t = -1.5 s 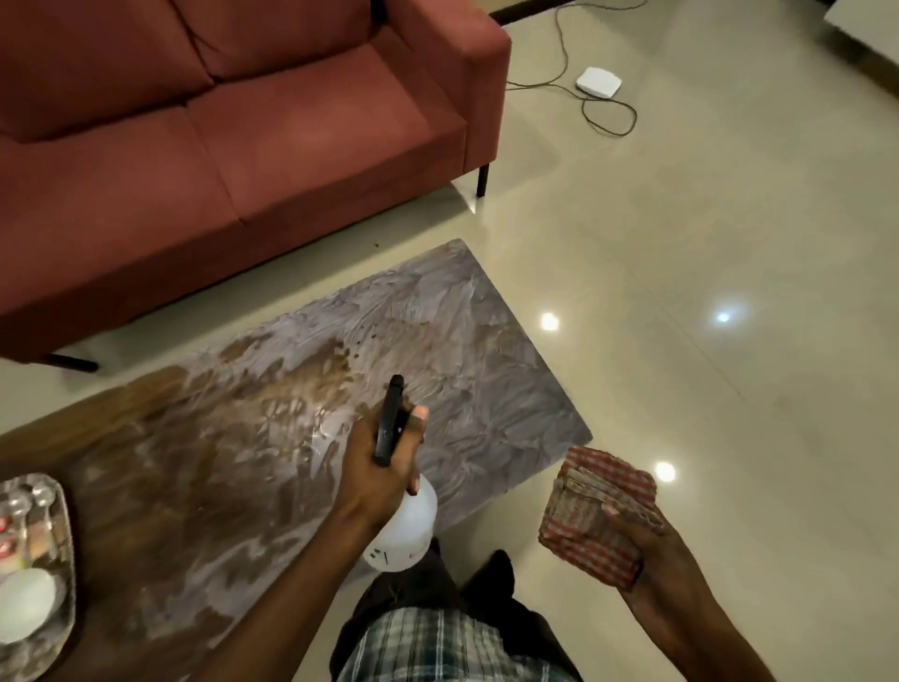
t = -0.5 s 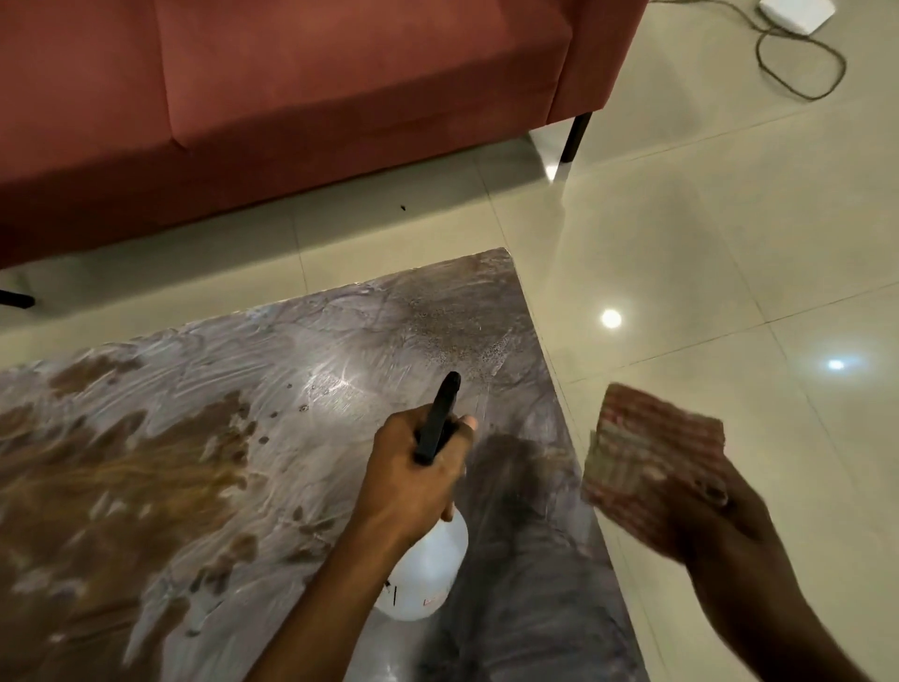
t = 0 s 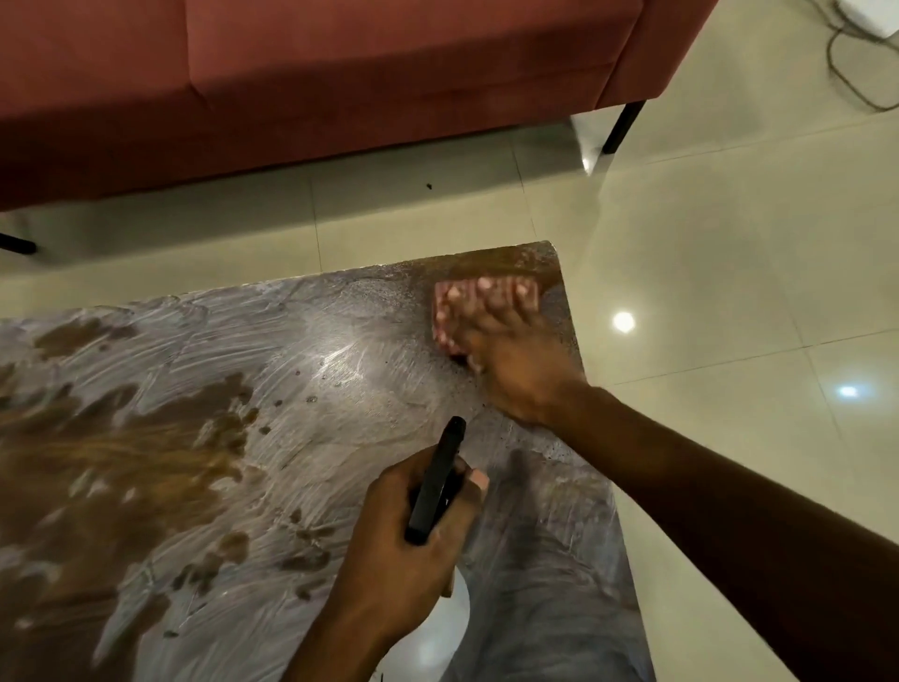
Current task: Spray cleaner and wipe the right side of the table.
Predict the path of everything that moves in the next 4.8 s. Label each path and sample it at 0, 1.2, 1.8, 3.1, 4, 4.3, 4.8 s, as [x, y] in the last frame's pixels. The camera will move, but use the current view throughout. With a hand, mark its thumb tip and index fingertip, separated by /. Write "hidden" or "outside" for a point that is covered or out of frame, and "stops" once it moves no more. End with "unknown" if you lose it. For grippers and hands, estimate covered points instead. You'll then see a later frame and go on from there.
white spray bottle with black nozzle: [426, 577] outside outside outside outside outside outside
red checkered cloth: [485, 316] [516, 450] [563, 562] outside [560, 485] outside [428, 640]
left hand: [484, 468]/[472, 498] [504, 630]/[483, 670] [499, 680]/outside outside outside outside outside
right hand: [482, 376]/[450, 320] [548, 489]/[498, 447] [582, 602]/[527, 557] outside [515, 539]/[513, 472] outside outside/[385, 654]

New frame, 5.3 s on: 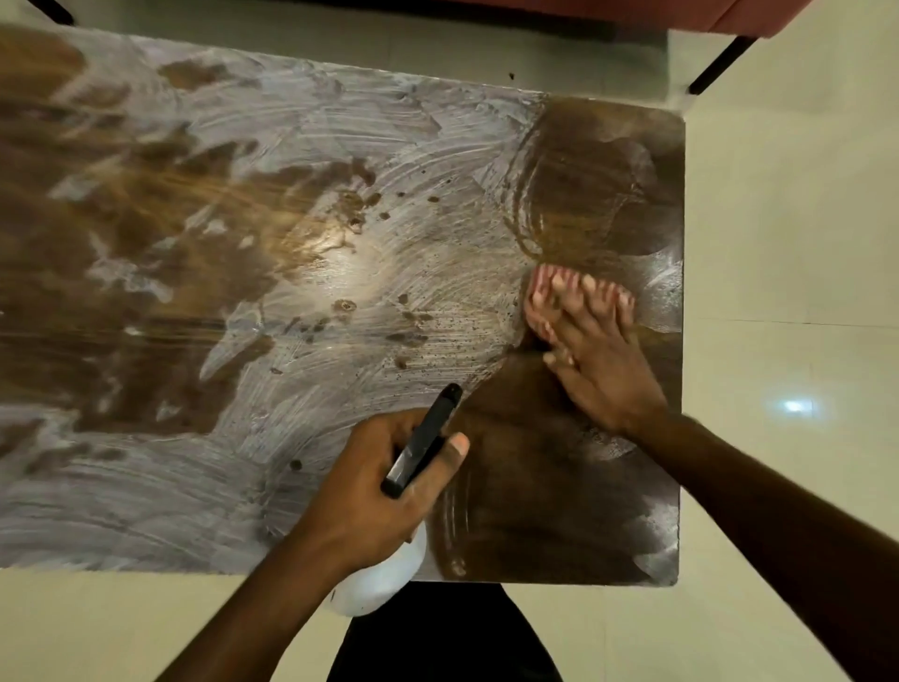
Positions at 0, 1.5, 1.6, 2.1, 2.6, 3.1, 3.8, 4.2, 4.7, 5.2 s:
white spray bottle with black nozzle: [393, 518] [372, 302] [362, 298] [317, 302] [268, 314] [229, 370] [137, 509] outside outside outside
red checkered cloth: [577, 308] [566, 95] [510, 108] [477, 135] [388, 317] [352, 182] [324, 411] [462, 381] [512, 543] [225, 540]
left hand: [461, 434]/[428, 466] [423, 219]/[406, 266] [420, 215]/[404, 262] [378, 221]/[363, 262] [338, 233]/[332, 267] [297, 300]/[295, 333] [253, 444]/[219, 481] [216, 616]/[231, 604] [211, 669]/outside [99, 676]/outside
right hand: [550, 352]/[543, 292] [518, 137]/[528, 83] [475, 150]/[479, 96] [466, 174]/[451, 124] [414, 368]/[350, 349] [344, 262]/[314, 211] [310, 488]/[280, 422] [408, 405]/[435, 350] [464, 569]/[491, 515] [228, 609]/[195, 551]

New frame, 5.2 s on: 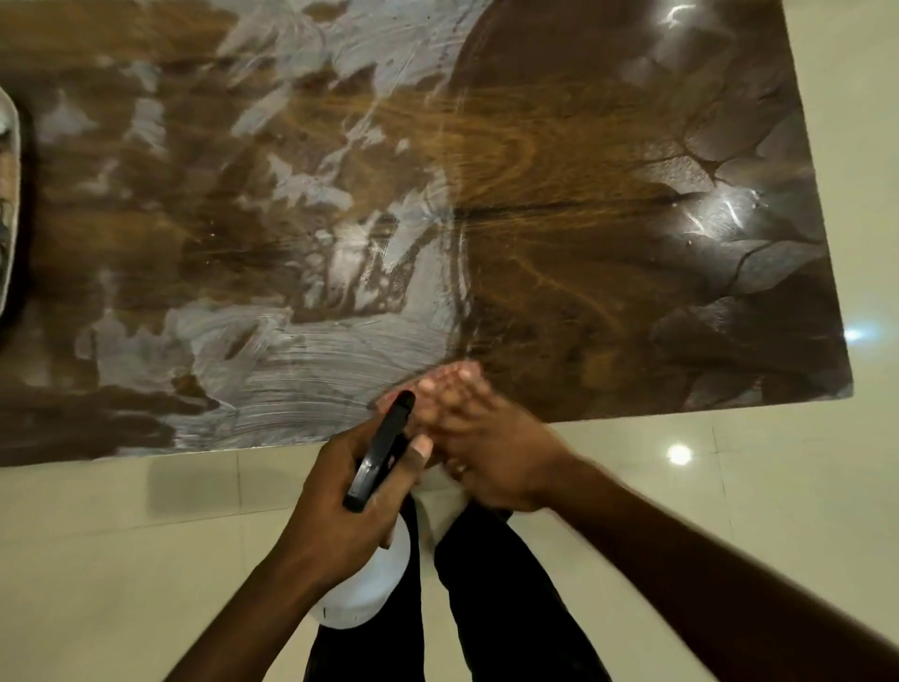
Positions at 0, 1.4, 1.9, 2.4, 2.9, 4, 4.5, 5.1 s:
white spray bottle with black nozzle: [365, 526] [179, 363] [211, 299] [224, 202] [229, 168] [221, 113] [198, 128] [144, 172]
red checkered cloth: [433, 405] [361, 338] [304, 260] [486, 90] [427, 82] [306, 77] outside [309, 22]
left hand: [436, 437]/[421, 473] [254, 290]/[261, 322] [274, 224]/[272, 255] [274, 127]/[280, 179] [280, 106]/[292, 147] [268, 51]/[273, 90] [242, 65]/[247, 100] [181, 100]/[191, 154]
right hand: [448, 463]/[411, 415] [368, 387]/[325, 347] [289, 306]/[284, 268] [438, 104]/[479, 65] [431, 104]/[424, 63] [287, 129]/[275, 79] [398, 4]/outside [307, 47]/outside

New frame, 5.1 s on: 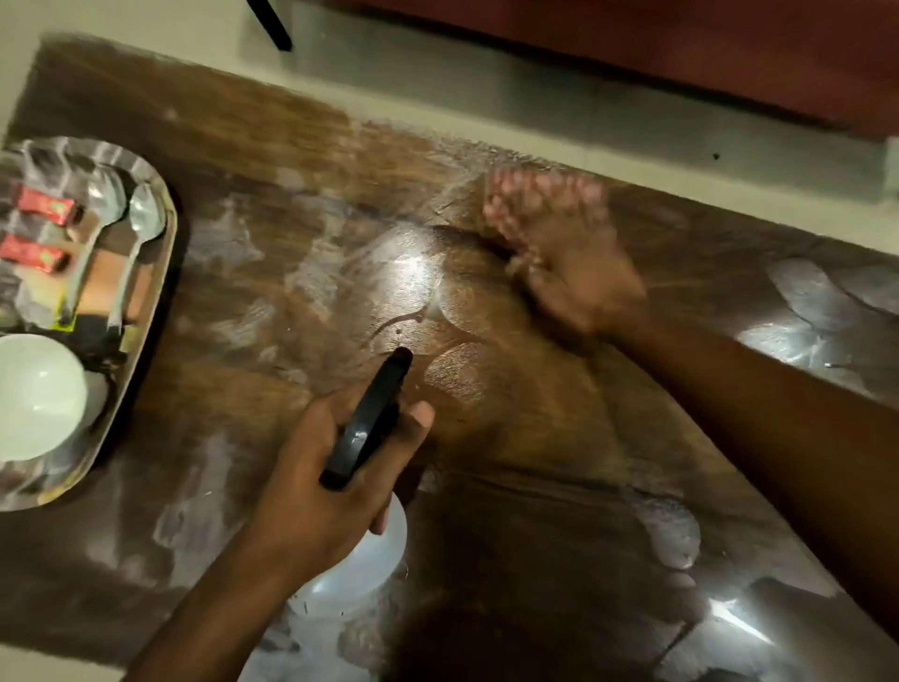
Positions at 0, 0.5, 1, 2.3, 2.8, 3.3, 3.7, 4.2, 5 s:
white spray bottle with black nozzle: [354, 503] [230, 476] [131, 476] [17, 669] outside outside outside outside outside
red checkered cloth: [544, 217] [347, 339] [299, 285] [254, 354] [396, 438] [478, 663] [207, 662] [336, 577] [205, 482]
left hand: [427, 412]/[403, 449] [312, 382]/[302, 428] [202, 378]/[224, 398] [140, 580]/[69, 640] outside outside outside outside outside
right hand: [530, 242]/[534, 180] [382, 394]/[324, 366] [303, 365]/[262, 317] [226, 411]/[204, 353] [294, 472]/[342, 409] outside/[449, 632] outside [236, 604]/[291, 547] [136, 553]/[142, 478]

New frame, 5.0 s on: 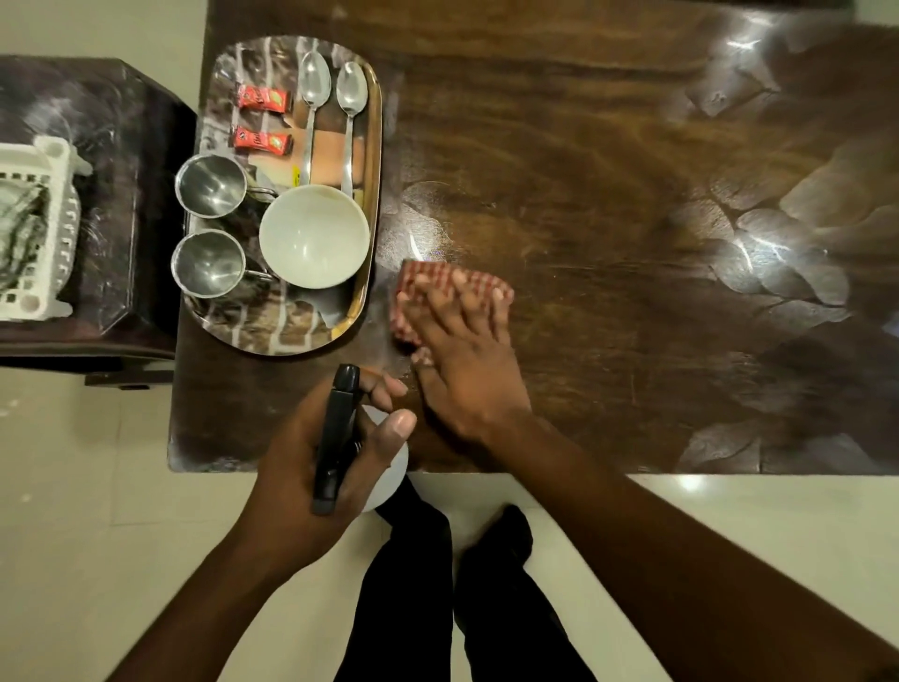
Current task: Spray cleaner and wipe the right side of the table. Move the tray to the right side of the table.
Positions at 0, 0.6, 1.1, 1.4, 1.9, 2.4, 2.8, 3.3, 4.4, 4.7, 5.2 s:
white spray bottle with black nozzle: [358, 453] [358, 475] [347, 461] stops
red checkered cloth: [451, 307] [473, 341] [477, 350] stops
patterned tray with bowl, cups, spoons and candies: [282, 194] [282, 194] [282, 194] [284, 196] [289, 183] [262, 35] outside outside [724, 234] [710, 244] [731, 234]
left hand: [410, 418]/[394, 404] [351, 405]/[359, 395] [242, 388]/[245, 368] [260, 370]/[260, 366] [253, 369]/[256, 331] outside unknown
right hand: [417, 368]/[404, 308] [455, 393]/[437, 334] [394, 105]/[393, 101] [330, 24]/[318, 31] [339, 18]/[331, 22] outside outside outside outside/[883, 244] [885, 254]/[866, 258] outside

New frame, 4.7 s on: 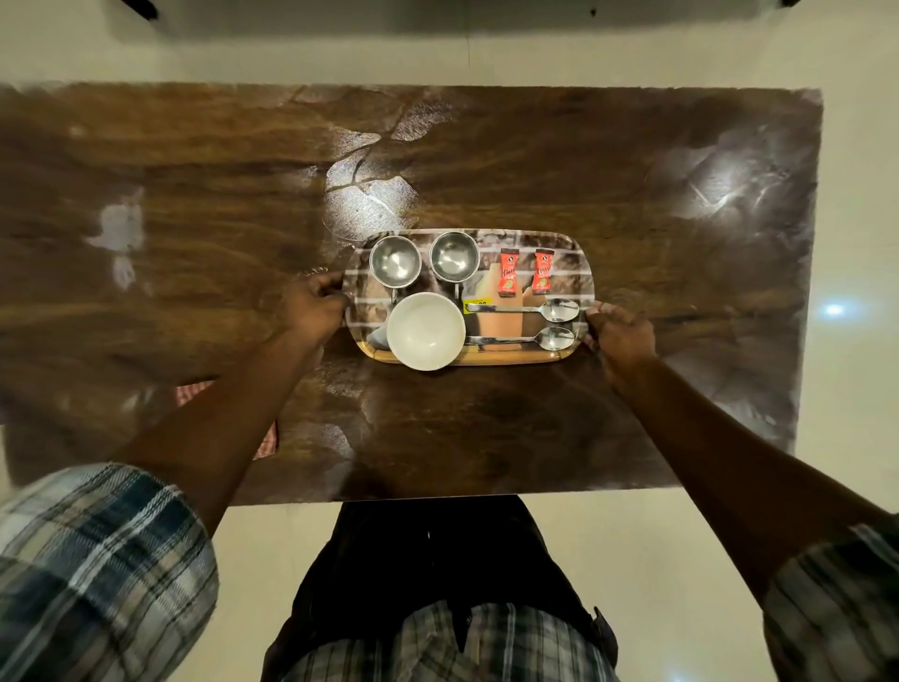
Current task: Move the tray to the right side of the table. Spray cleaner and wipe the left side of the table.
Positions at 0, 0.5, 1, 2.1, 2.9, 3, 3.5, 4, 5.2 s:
white spray bottle with black nozzle: [109, 521] [109, 521] [109, 521] [120, 520] [46, 350] [52, 361] [40, 353] [10, 348] outside
red checkered cloth: [225, 411] [225, 411] [225, 411] [225, 420] [250, 219] [214, 213] [198, 131] [155, 95] outside
left hand: [340, 309]/[348, 285] [325, 308]/[325, 297] [154, 558]/[160, 535] [92, 509]/[77, 462] [14, 283]/[5, 317] [21, 293]/[13, 322] outside/[8, 301] outside outside
right hand: [587, 315]/[589, 312] [594, 321]/[603, 311] [414, 454]/[412, 424] [192, 471]/[187, 411] [181, 251]/[211, 210] [145, 246]/[173, 204] [126, 171]/[144, 125] [101, 132]/[100, 82] outside

